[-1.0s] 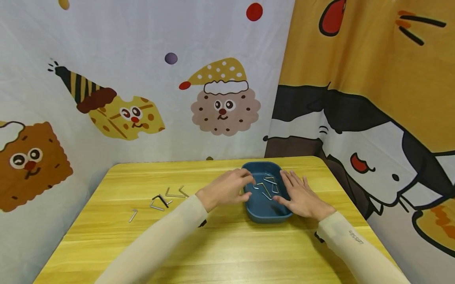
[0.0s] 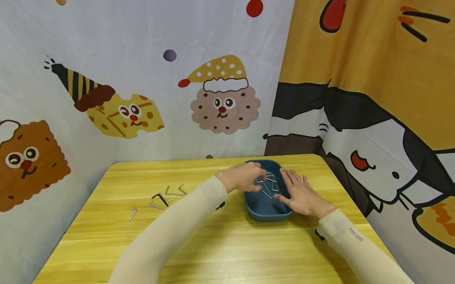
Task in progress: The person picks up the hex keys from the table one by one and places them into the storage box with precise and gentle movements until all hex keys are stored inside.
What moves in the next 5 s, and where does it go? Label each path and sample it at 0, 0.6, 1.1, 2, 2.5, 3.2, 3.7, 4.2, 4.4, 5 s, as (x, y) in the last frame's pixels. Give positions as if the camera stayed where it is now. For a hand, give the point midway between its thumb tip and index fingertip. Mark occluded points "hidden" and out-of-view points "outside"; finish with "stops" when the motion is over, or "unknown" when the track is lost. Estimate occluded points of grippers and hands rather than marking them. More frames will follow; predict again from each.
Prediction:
left hand: (265, 187) (269, 190) (271, 193) (253, 187) (232, 186) (202, 194) (188, 195) (186, 196) (188, 195) (195, 193)

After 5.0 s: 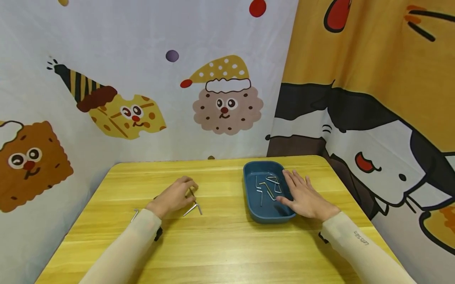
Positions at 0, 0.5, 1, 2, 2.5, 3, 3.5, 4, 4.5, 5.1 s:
long brass-coloured hex key: (192, 193) (193, 194) (192, 193) (196, 191) (208, 192) (219, 194) (233, 192) (246, 194) (257, 193) (273, 196)
left hand: (197, 194) (199, 195) (198, 195) (200, 192) (212, 193) (223, 196) (236, 195) (251, 198) (264, 196) (281, 196)

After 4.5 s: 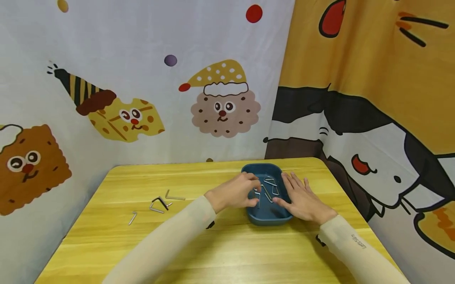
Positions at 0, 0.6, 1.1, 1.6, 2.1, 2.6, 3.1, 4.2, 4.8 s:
long brass-coloured hex key: (255, 195) (270, 198) (272, 203) (274, 208) stops
left hand: (261, 198) (278, 198) (286, 201) (276, 199) (242, 195) (208, 196) (180, 199) (164, 202) (163, 202)

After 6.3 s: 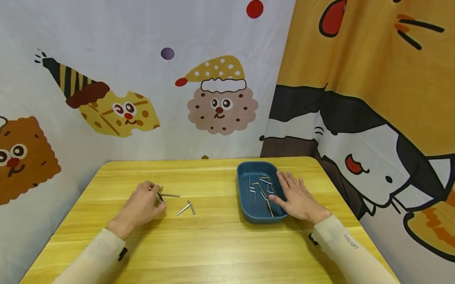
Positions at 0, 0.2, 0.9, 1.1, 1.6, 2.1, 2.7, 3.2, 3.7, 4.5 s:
black hex key: (160, 196) (164, 196) (176, 197) (179, 197) (188, 197) (203, 195) (221, 193) (235, 191) (248, 195) (260, 199)
left hand: (163, 198) (167, 197) (179, 198) (181, 198) (192, 198) (207, 196) (225, 193) (239, 192) (253, 196) (266, 199)

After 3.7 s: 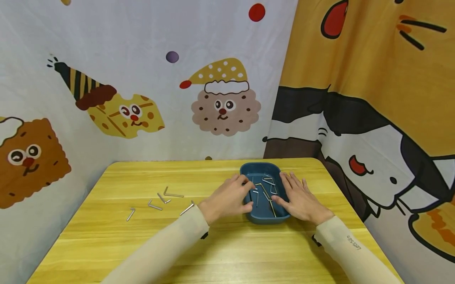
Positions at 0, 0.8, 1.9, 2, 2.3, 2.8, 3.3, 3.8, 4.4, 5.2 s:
black hex key: (250, 195) (263, 199) (266, 206) stops
thick silver hex key: (186, 210) (186, 210) (186, 210) (186, 210) (186, 210) (186, 210) (186, 210) (190, 207) (189, 203) (191, 202)
left hand: (255, 196) (268, 199) (253, 196) (250, 196) (237, 194) (213, 199) (199, 207) (193, 206) stops

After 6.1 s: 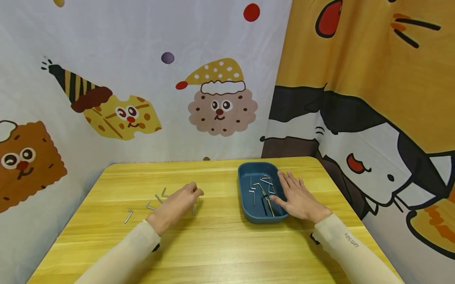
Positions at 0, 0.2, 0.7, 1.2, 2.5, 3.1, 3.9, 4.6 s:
left hand: (198, 200) (203, 198) (219, 194) (232, 188) (259, 182) (254, 180) (231, 182) (199, 201)

